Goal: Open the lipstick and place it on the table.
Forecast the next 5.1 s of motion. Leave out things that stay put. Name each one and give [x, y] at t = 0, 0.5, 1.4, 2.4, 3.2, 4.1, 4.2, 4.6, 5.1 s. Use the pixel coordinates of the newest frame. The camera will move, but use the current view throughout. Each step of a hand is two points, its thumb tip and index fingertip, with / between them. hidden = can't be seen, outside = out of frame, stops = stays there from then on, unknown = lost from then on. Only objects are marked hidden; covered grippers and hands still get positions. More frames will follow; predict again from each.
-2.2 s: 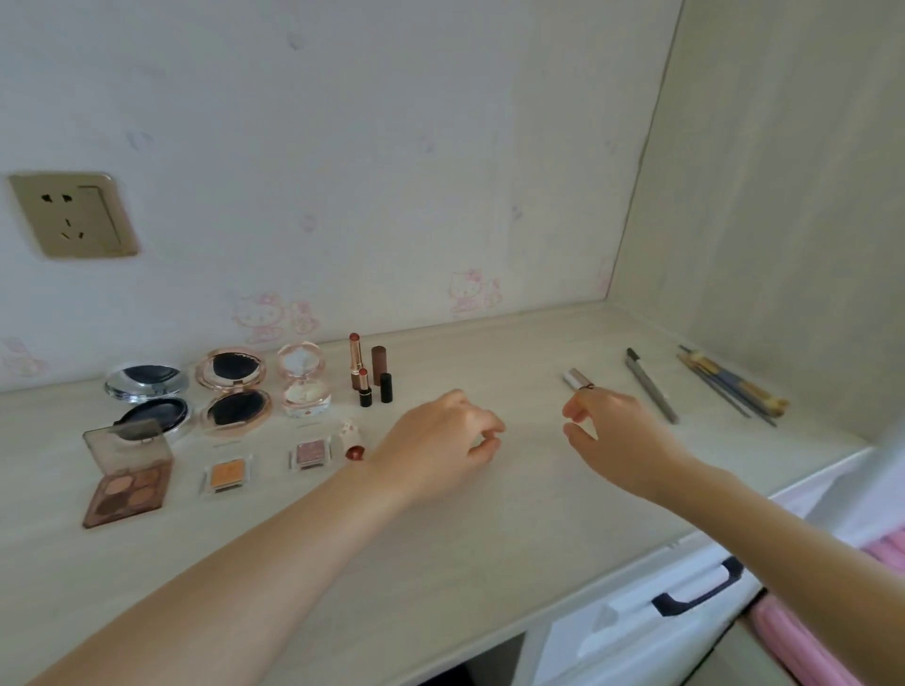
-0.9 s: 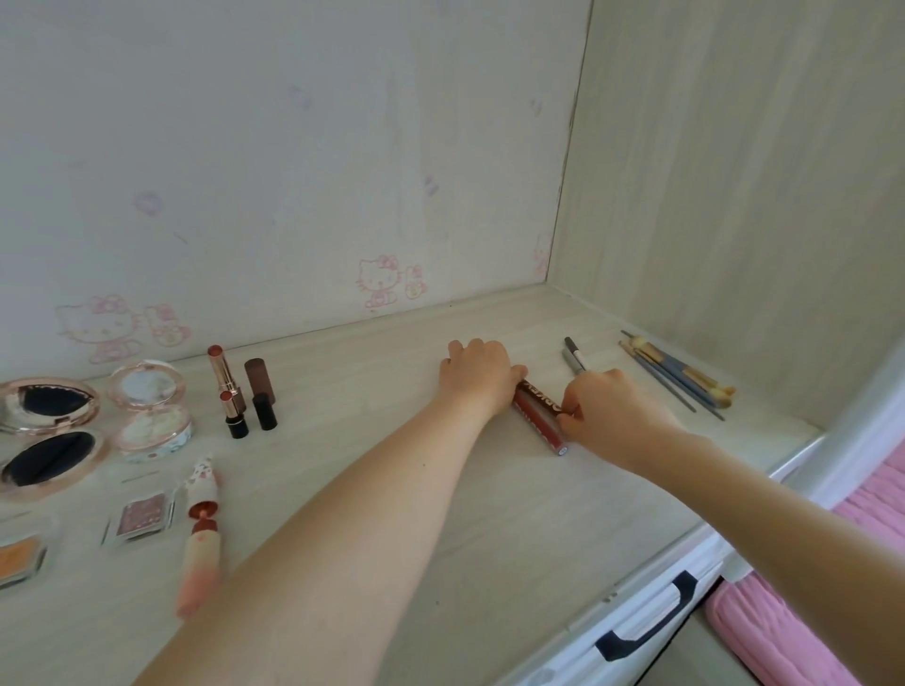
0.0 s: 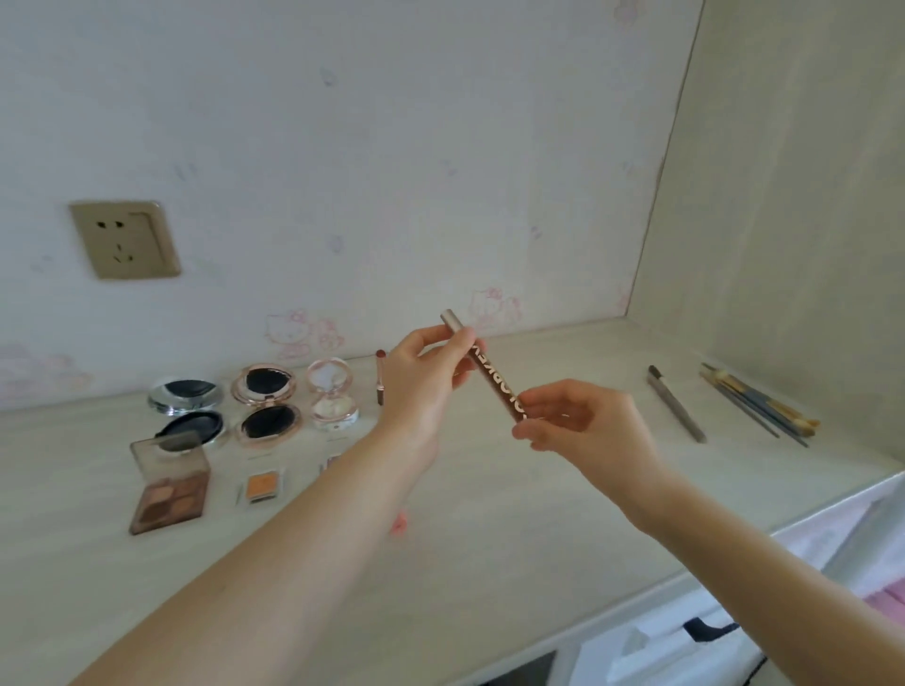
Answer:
brown lip gloss with gold cap: [485, 366] [252, 432] [143, 551] [144, 564] [158, 562] [171, 553] [172, 555] [184, 544] [195, 531]
left hand: [472, 331]/[465, 334] [301, 402]/[317, 403] [164, 557]/[157, 530] [170, 572]/[184, 550] [170, 573]/[186, 547] [164, 571]/[181, 547] [166, 574]/[183, 549] [166, 570]/[179, 553] [164, 566]/[176, 548]
right hand: [515, 432]/[519, 404] [356, 464]/[346, 468] [255, 486]/[244, 514] [222, 515]/[232, 536] [240, 510]/[239, 524] [246, 533]/[230, 519] [231, 527]/[235, 511] [263, 514]/[252, 501] [311, 478]/[296, 473]

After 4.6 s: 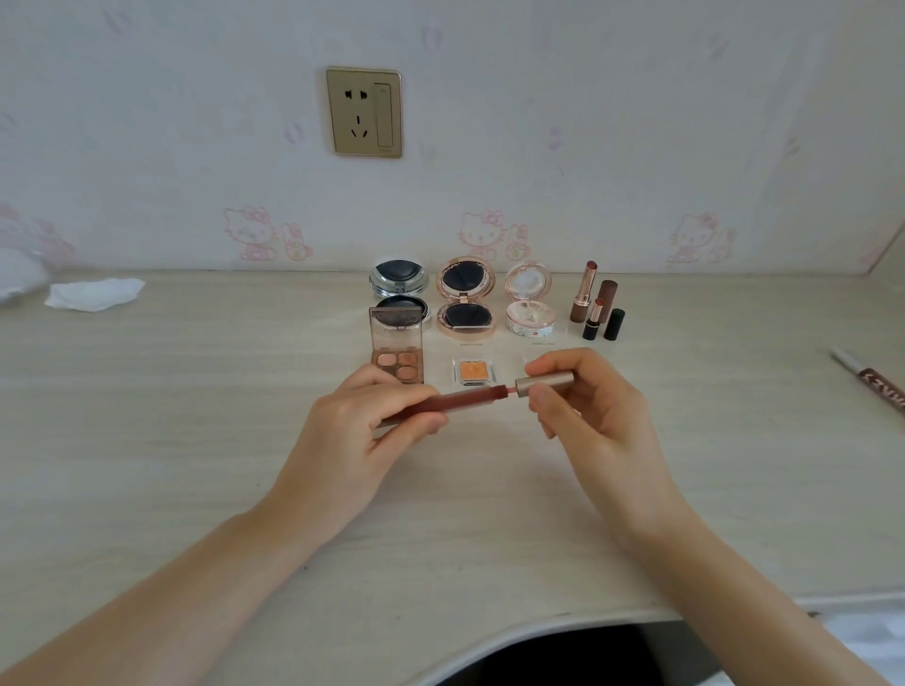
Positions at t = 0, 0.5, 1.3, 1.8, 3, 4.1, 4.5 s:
brown lip gloss with gold cap: [472, 397] [474, 390] [634, 395] [683, 404] [640, 392] [662, 384] [662, 384]
left hand: [441, 418]/[448, 407] [442, 414]/[446, 402] [642, 485]/[642, 430] [720, 489]/[692, 431] [701, 472]/[681, 445] [831, 381]/[827, 370] [840, 360]/[844, 336]
right hand: [529, 391]/[524, 374] [568, 368]/[557, 359] [663, 306]/[643, 296] [659, 318]/[646, 317] [621, 337]/[617, 332] outside/[904, 406] outside

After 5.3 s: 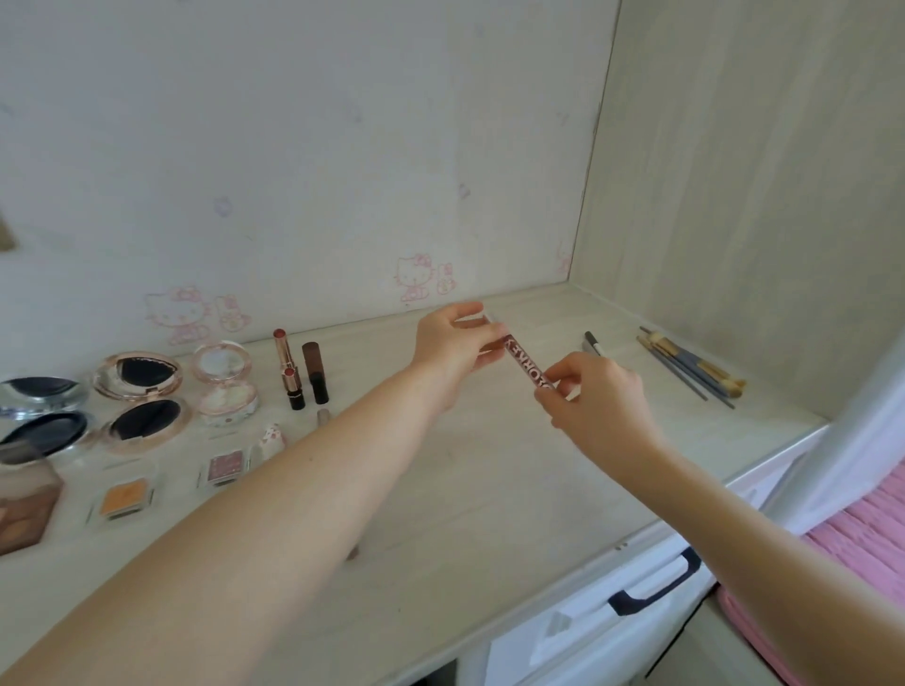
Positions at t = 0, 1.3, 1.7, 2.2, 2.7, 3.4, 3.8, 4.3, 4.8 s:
red lip gloss with silver cap: [520, 356] outside outside outside outside [5, 570] [0, 573] [9, 567] [15, 562]
left hand: [506, 334]/[487, 314] outside [9, 564]/outside outside outside outside outside outside/[13, 558] outside/[8, 548]
right hand: [539, 384]/[543, 379] [18, 440]/[72, 395] [74, 478]/[59, 500] [27, 542]/[45, 558] [33, 527]/[64, 525] [106, 508]/[101, 545] [91, 503]/[100, 516] [78, 527]/[87, 506] [103, 518]/[111, 501]

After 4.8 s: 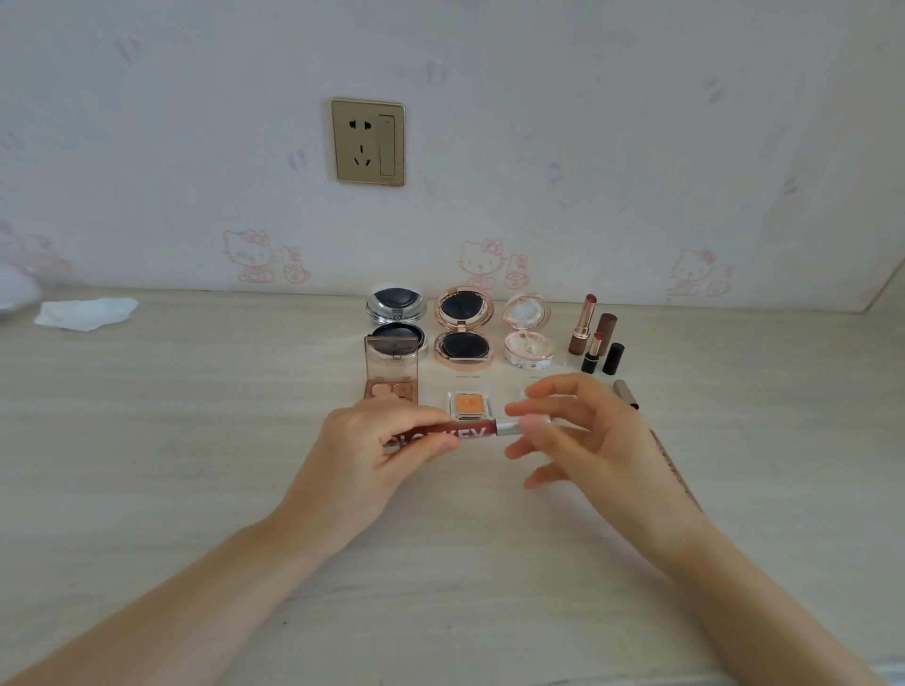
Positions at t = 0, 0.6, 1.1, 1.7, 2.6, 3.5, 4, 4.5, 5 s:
red lip gloss with silver cap: [471, 429] [470, 433] [468, 428] [470, 424] [517, 450] [755, 479] [697, 443] [675, 435] [663, 435]
left hand: [455, 439]/[462, 416] [454, 444]/[460, 427] [450, 439]/[459, 424] [450, 436]/[456, 422] [511, 528]/[528, 434] [820, 586]/[778, 520] [768, 544]/[738, 520] [736, 525]/[719, 504] [767, 540]/[753, 477]
right hand: [528, 417]/[525, 405] [533, 407]/[514, 411] [521, 418]/[511, 387] [539, 412]/[525, 402] [575, 373]/[568, 361] [708, 392]/[705, 397] [664, 391]/[663, 400] [639, 384]/[636, 385] [699, 373]/[691, 383]

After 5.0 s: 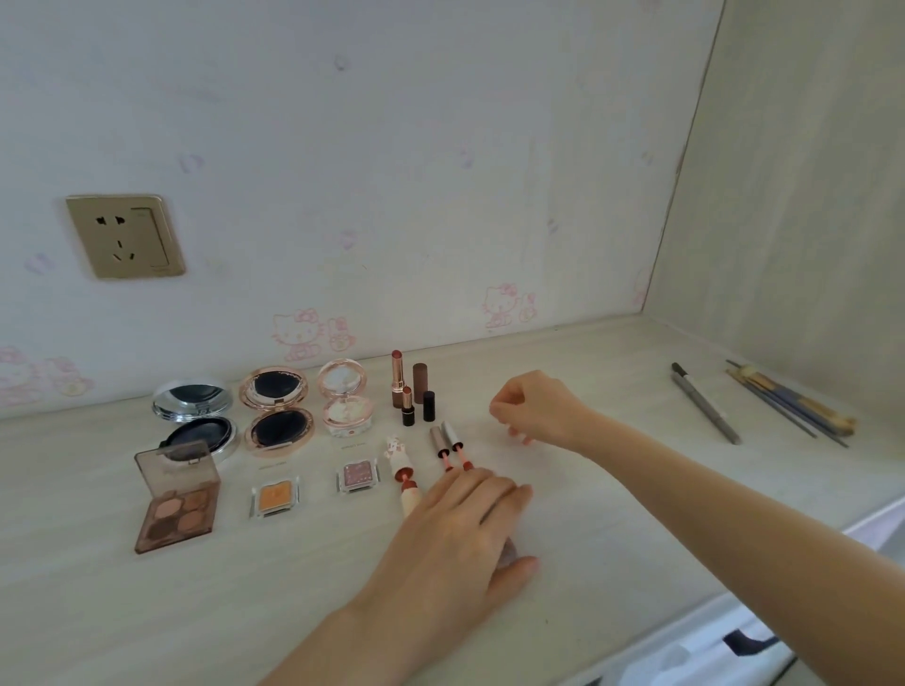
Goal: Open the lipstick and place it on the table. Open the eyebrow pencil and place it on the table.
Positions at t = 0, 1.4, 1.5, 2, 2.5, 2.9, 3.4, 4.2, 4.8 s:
white eyebrow pencil: [703, 399] [703, 399] [703, 399] [714, 368] [682, 332] [587, 369] [403, 424] [217, 570] [229, 598]
dark gray eyebrow pencil cap: [679, 371] [679, 371] [679, 371] [696, 352] [647, 304] [539, 317] [366, 344] [273, 544] [263, 586]
left hand: [540, 560]/[531, 500] [678, 363]/[673, 353] [680, 364]/[676, 356] [691, 346]/[694, 338] [652, 304]/[636, 297] [545, 314]/[545, 313] [394, 381]/[407, 375] [246, 570]/[259, 548] [240, 603]/[225, 616]
right hand: [497, 406]/[495, 415] [700, 384]/[712, 379] [705, 387]/[713, 382] [723, 376]/[727, 380] [693, 360]/[690, 357] [612, 416]/[607, 421] [430, 474]/[419, 483] [285, 527]/[270, 537] [282, 579]/[269, 580]

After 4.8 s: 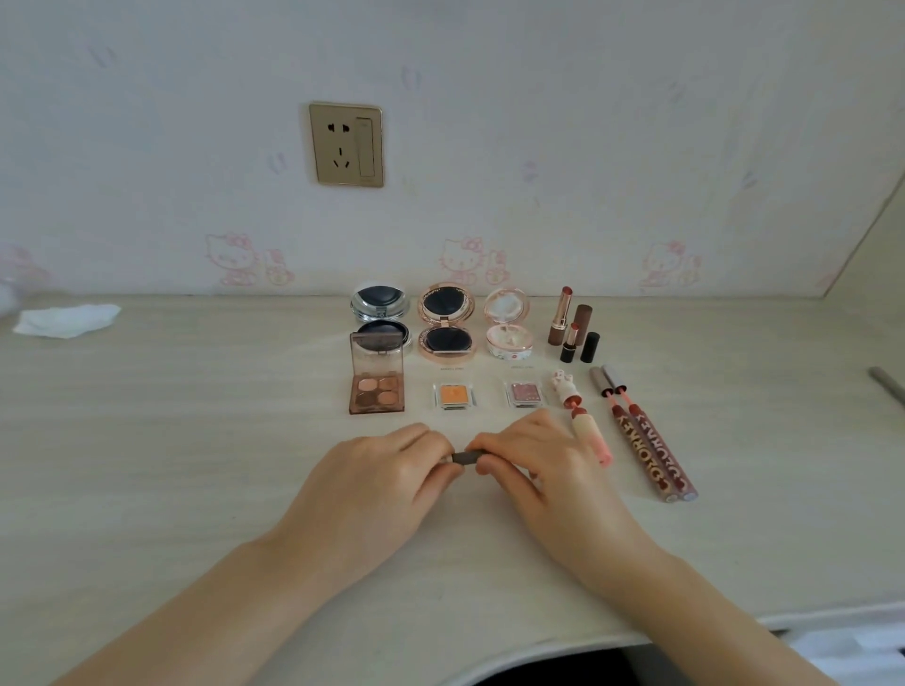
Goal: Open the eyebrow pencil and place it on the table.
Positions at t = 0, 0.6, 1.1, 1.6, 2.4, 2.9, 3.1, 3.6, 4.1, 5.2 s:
white eyebrow pencil: [447, 458] [433, 466] [428, 462] [429, 442] [473, 453] [680, 431] [688, 421] [665, 412] [643, 404] [672, 461]
dark gray eyebrow pencil cap: [467, 458] [459, 463] [468, 456] [501, 427] [576, 393] [712, 396] [713, 401] [696, 421] [672, 417] [657, 415]
left hand: [461, 463]/[438, 473] [470, 474]/[409, 487] [473, 486]/[409, 482] [406, 450]/[437, 426] [488, 407]/[505, 399] [704, 439]/[703, 391] [717, 430]/[703, 387] [712, 439]/[686, 409] [686, 456]/[669, 415] [688, 407]/[680, 389]
right hand: [484, 456]/[471, 455] [480, 462]/[467, 448] [483, 463]/[471, 443] [511, 434]/[494, 411] [588, 406]/[579, 399] [725, 408]/[717, 403] [725, 415]/[721, 411] [717, 425]/[708, 423] [686, 413]/[669, 393] [729, 401]/[708, 389]

